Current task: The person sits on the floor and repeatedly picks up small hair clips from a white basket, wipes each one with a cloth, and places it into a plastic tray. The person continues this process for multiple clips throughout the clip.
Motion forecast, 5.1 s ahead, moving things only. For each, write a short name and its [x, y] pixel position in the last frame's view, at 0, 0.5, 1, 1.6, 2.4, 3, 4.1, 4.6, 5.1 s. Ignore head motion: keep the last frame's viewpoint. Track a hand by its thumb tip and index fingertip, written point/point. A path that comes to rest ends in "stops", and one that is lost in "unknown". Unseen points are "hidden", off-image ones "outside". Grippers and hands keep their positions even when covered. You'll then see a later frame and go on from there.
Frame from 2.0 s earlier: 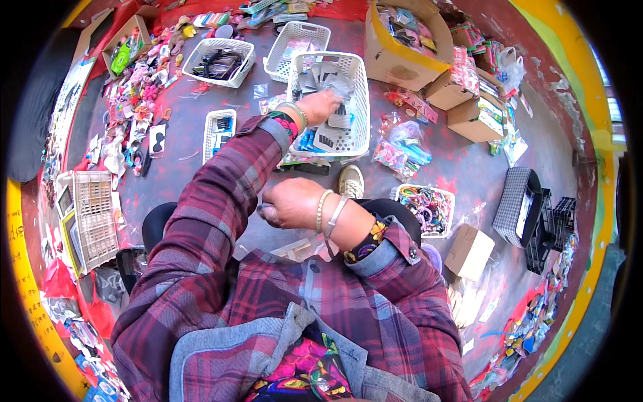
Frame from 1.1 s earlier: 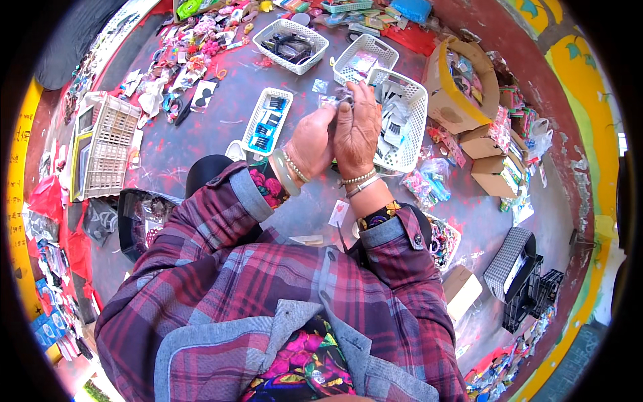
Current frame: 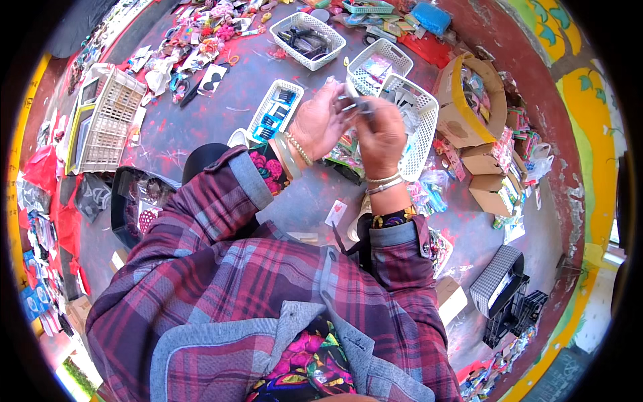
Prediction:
gray-purple cloth: [362, 108] [347, 104] [376, 128] [366, 142] [348, 152] [347, 154] [322, 203] [326, 198] [426, 150]
blue card of black hair clips: [347, 104] [352, 115] [357, 127] [272, 95] [270, 131] [271, 127] hidden hidden hidden
left hand: [329, 81]/[354, 88] [342, 92]/[360, 90] [348, 105]/[366, 105] [267, 94]/[269, 91] [263, 141]/[269, 138] [265, 146]/[273, 129] [395, 152]/[411, 137] [396, 141]/[403, 133] [374, 76]/[390, 80]
right hand: [357, 114]/[365, 99] [343, 113]/[354, 89] [393, 103]/[382, 98] [383, 112]/[371, 108] [363, 125]/[351, 122] [361, 129]/[346, 127] [326, 201]/[330, 202] [332, 198]/[334, 200] [449, 135]/[436, 122]

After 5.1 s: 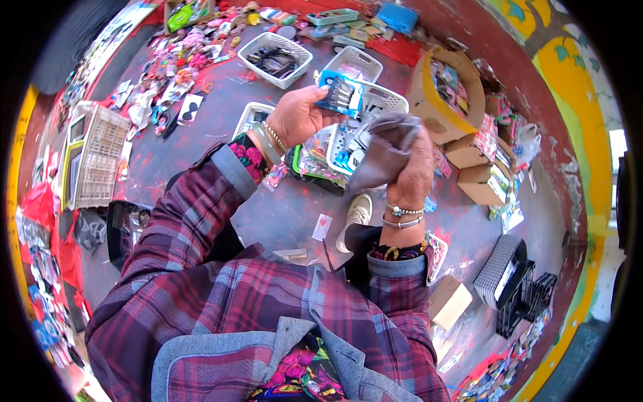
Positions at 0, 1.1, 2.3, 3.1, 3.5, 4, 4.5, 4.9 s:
gray-purple cloth: [385, 151] [340, 151] [346, 158] [339, 157] [333, 172] [328, 177] [324, 183] [295, 209]
blue card of black hair clips: [340, 94] [317, 101] [325, 148] [232, 131] [251, 139] [252, 141] [248, 146] hidden
left hand: [324, 86]/[343, 87] [291, 93]/[313, 90] [312, 132]/[334, 130] [230, 133]/[227, 129] [245, 143]/[246, 140] [253, 144]/[245, 139] [248, 152]/[251, 147] [287, 95]/[287, 89]
right hand: [407, 131]/[393, 121] [367, 105]/[346, 106] [358, 107]/[352, 113] [355, 118]/[341, 122] [348, 135]/[332, 139] [340, 142]/[325, 149] [335, 147]/[321, 153] [295, 210]/[302, 209]

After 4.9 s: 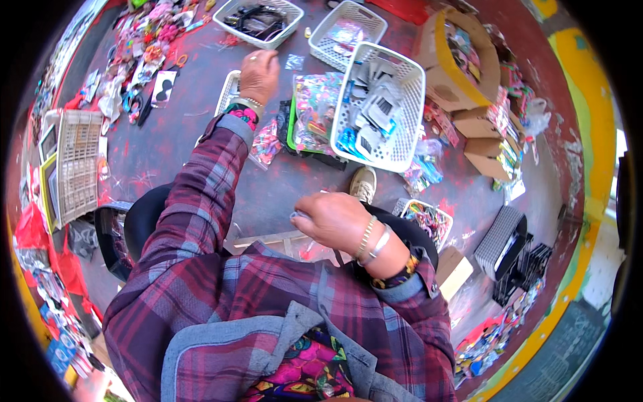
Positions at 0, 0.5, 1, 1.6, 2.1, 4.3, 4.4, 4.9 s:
gray-purple cloth: [297, 215] [301, 217] [304, 219] [427, 163] [326, 109] [346, 134] [338, 143] [301, 195]
blue card of black hair clips: hidden [384, 126] [385, 125] [325, 121] [314, 143] [272, 108] [236, 96] [229, 105]
left hand: [276, 63]/[275, 56] [374, 123]/[385, 103] [374, 122]/[376, 118] [306, 88]/[327, 91] [312, 128]/[337, 118] [241, 89]/[279, 82] [221, 88]/[238, 84] [229, 107]/[227, 106]
right hand: [298, 220]/[306, 213] [312, 218]/[319, 217] [306, 224]/[313, 219] [465, 137]/[443, 123] [334, 116]/[341, 86] [357, 99]/[350, 93] [347, 113]/[339, 104] [305, 174]/[297, 161]

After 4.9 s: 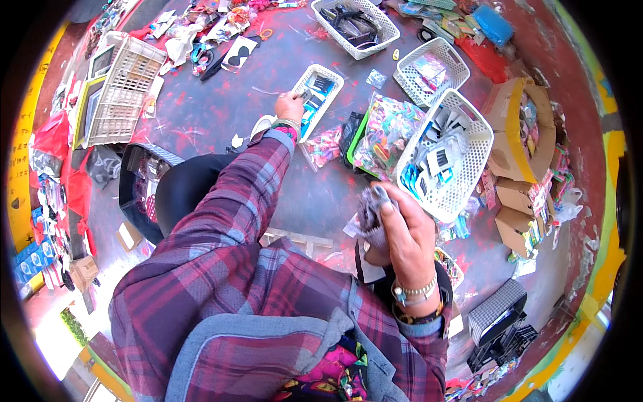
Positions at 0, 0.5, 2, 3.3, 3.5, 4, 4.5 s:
gray-purple cloth: [373, 221] [383, 218] [359, 231] [431, 164] [407, 154] [415, 196] [438, 199]
blue card of black hair clips: hidden hidden [441, 170] [415, 176] [418, 180] [425, 189] [442, 149]
left hand: [301, 98]/[298, 95] [319, 105]/[314, 101] [422, 154]/[439, 157] [419, 141]/[446, 151] [408, 128]/[442, 145] [416, 161]/[438, 168] [398, 120]/[420, 135]
right hand: [385, 205]/[379, 188] [398, 200]/[384, 188] [361, 238]/[359, 229] [429, 177]/[448, 154] [404, 168]/[420, 142] [457, 148]/[450, 135] [452, 168]/[460, 156]

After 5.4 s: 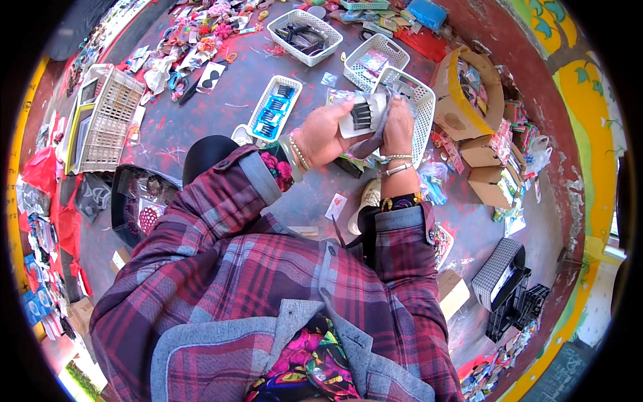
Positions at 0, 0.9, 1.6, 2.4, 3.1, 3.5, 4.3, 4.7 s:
gray-purple cloth: [374, 133] [344, 158] [352, 155] [340, 167] [339, 180] [349, 165] [375, 97] [393, 137]
blue card of black hair clips: [362, 116] [274, 98] [280, 96] hidden hidden hidden hidden hidden
blue card of black hair clips: hidden hidden hidden hidden hidden [388, 97] [361, 140] [383, 117]
left hand: [345, 94]/[369, 98] [270, 102]/[272, 98] [282, 100]/[282, 94] [364, 70]/[365, 67] [392, 122]/[393, 114] [386, 96]/[383, 98] [378, 125]/[385, 104] [376, 104]/[391, 90]
right hand: [396, 95]/[385, 96] [357, 124]/[342, 126] [364, 131]/[347, 140] [341, 147]/[330, 153] [345, 184]/[347, 186] [354, 170]/[355, 173] [375, 106]/[383, 88] [414, 105]/[400, 102]

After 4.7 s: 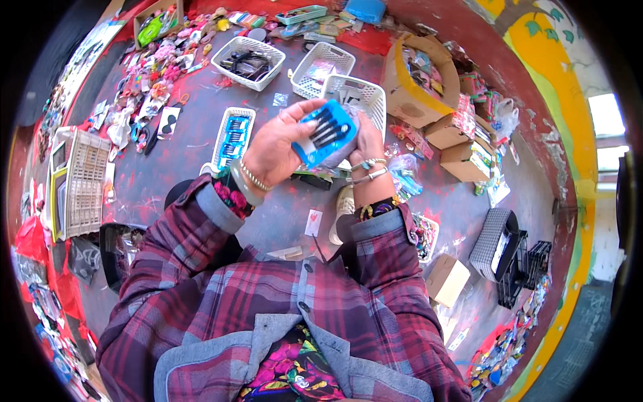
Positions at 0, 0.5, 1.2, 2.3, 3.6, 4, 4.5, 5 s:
gray-purple cloth: [347, 146] [321, 130] [329, 135] [298, 178] [313, 198] [321, 198] [338, 171] [347, 117]
blue card of black hair clips: [325, 133] [319, 125] [315, 137] [235, 135] hidden hidden hidden hidden
blue card of black hair clips: hidden hidden hidden hidden hidden hidden [346, 97] [310, 127]
left hand: [314, 123]/[328, 103] [316, 120]/[319, 109] [304, 121]/[322, 121] [232, 140]/[228, 134] [345, 137]/[361, 119] [343, 137]/[353, 127] [338, 91]/[345, 89] [304, 129]/[314, 112]
right hand: [361, 108]/[346, 109] [324, 113]/[326, 106] [337, 104]/[334, 103] [302, 153]/[292, 157] [311, 182]/[305, 186] [320, 180]/[312, 185] [349, 140]/[336, 141] [347, 117]/[358, 95]

